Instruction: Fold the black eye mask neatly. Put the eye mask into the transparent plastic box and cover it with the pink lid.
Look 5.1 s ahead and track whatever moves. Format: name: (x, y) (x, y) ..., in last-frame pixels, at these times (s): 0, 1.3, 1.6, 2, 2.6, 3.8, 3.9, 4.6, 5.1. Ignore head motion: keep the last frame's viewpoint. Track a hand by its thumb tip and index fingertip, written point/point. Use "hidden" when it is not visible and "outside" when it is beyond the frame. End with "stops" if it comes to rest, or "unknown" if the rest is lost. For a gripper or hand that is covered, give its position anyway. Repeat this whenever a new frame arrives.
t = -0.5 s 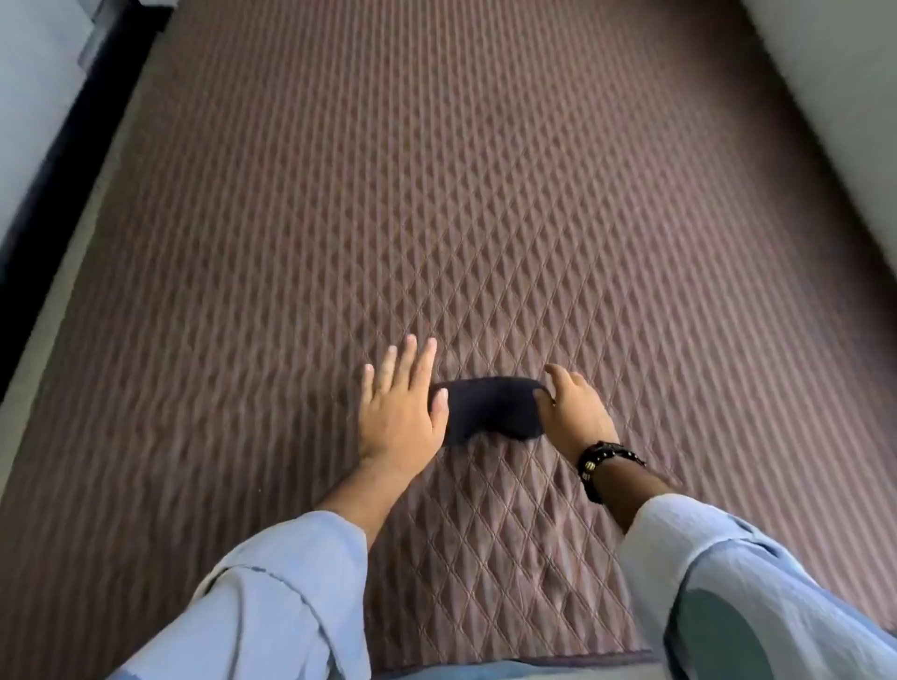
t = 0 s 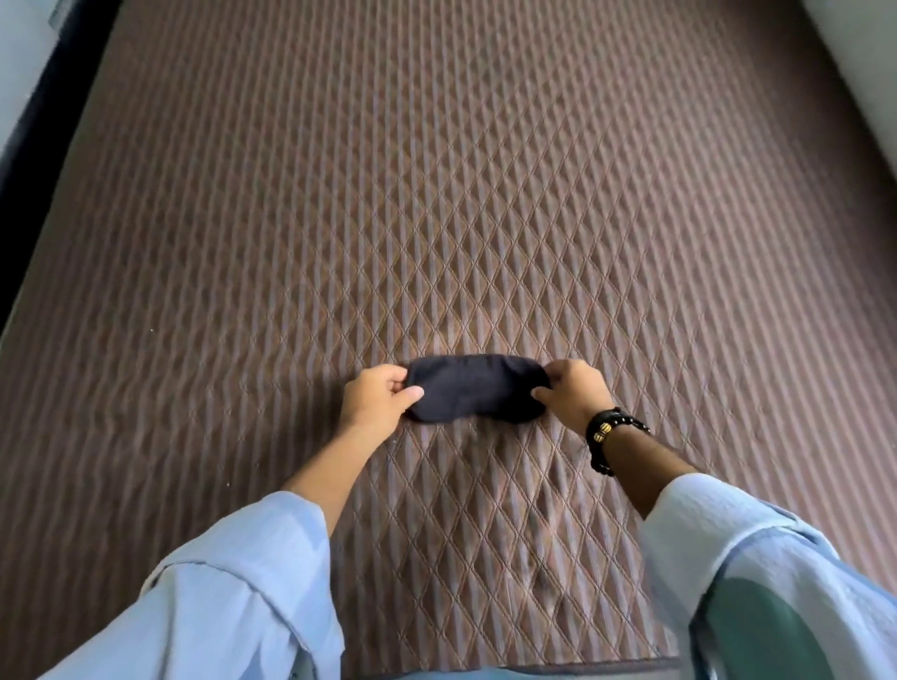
black eye mask: (476, 387) (508, 412) (531, 410) (530, 409) (514, 419) hidden hidden hidden hidden
left hand: (414, 393)/(403, 383) (474, 401)/(474, 420) (536, 401)/(536, 413) (534, 413)/(534, 406) (493, 419)/(475, 407) unknown
right hand: (541, 390)/(543, 386) (477, 458)/(479, 413) (475, 465)/(484, 466) (484, 488)/(490, 443) (541, 413)/(543, 417) unknown

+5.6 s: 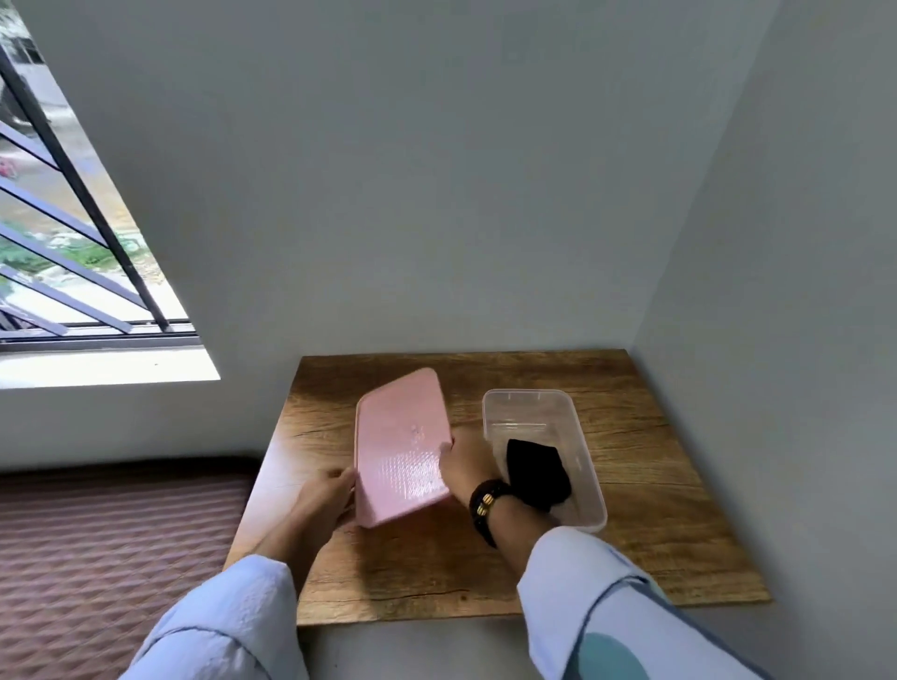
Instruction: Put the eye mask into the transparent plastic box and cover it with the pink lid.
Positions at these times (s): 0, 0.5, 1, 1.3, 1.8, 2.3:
pink plastic lid: (402, 447) (533, 456) (528, 458) stops
left hand: (354, 477)/(366, 487) (490, 455)/(491, 458) (498, 449)/(484, 427) (489, 430)/(484, 418) stops
right hand: (449, 441)/(444, 448) (594, 463)/(590, 483) (579, 433)/(577, 438) (573, 410)/(566, 423) (572, 389)/(562, 405) (571, 397)/(561, 416)

